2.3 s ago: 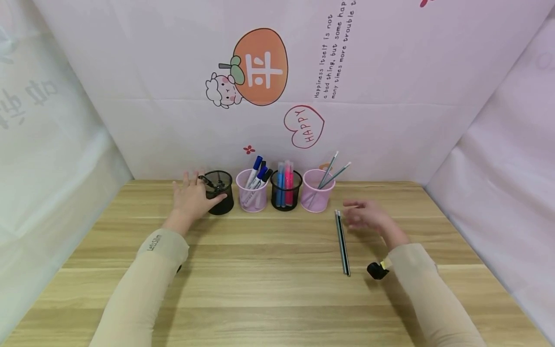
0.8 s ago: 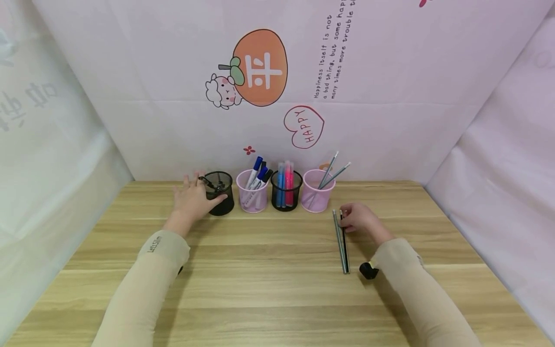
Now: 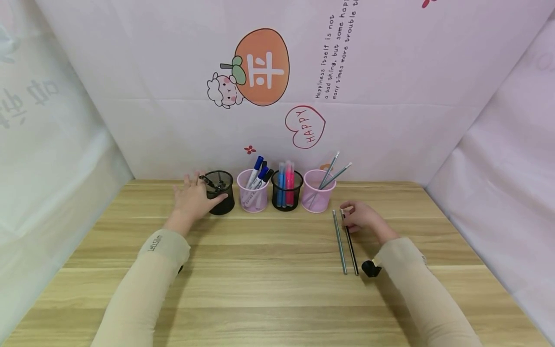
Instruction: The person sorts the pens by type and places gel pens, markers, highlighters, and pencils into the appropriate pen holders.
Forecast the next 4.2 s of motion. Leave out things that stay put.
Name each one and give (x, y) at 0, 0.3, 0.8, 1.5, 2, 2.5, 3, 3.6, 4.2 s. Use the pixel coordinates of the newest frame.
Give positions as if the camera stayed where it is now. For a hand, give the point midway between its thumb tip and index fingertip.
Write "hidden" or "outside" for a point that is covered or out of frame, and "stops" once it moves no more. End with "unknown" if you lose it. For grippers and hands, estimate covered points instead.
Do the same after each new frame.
black pencil: (349, 243) (352, 243) (355, 236) (353, 218) (351, 201) (353, 181) (356, 169) (349, 174) (330, 185)
right hand: (348, 217) (349, 216) (352, 207) (355, 186) (362, 173) (376, 159) (386, 154) (376, 158) (362, 169)

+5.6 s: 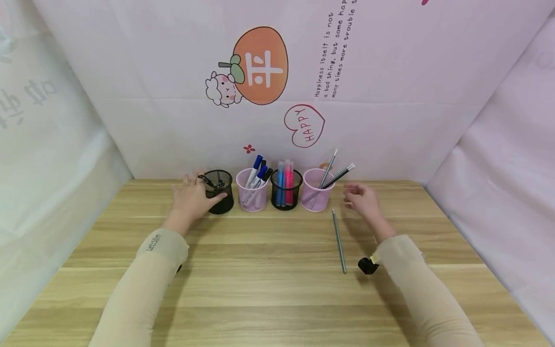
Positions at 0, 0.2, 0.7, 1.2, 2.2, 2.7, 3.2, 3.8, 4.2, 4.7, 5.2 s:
gray-green pencil: (339, 241) (339, 241) (339, 241) (339, 241) (340, 242) (343, 244) (346, 243) (348, 238) (348, 231) (340, 216) (343, 189)
right hand: (350, 190) (347, 195) (344, 204) (342, 212) (337, 219) (339, 218) (340, 215) (343, 208) (344, 199) (346, 182) (366, 165)

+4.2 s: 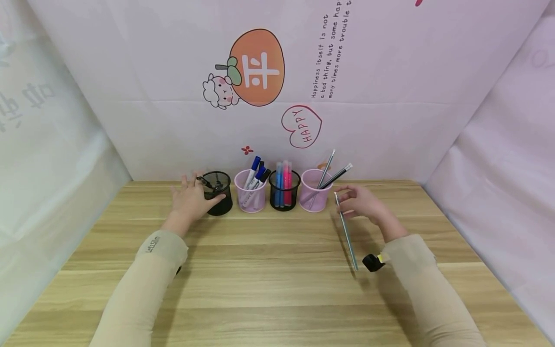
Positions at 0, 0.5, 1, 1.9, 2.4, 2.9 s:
gray-green pencil: (346, 230) (337, 216) (341, 189) (351, 168) (340, 173) (329, 182)
right hand: (342, 199) (344, 182) (363, 164) (382, 159) (363, 165) (362, 168)

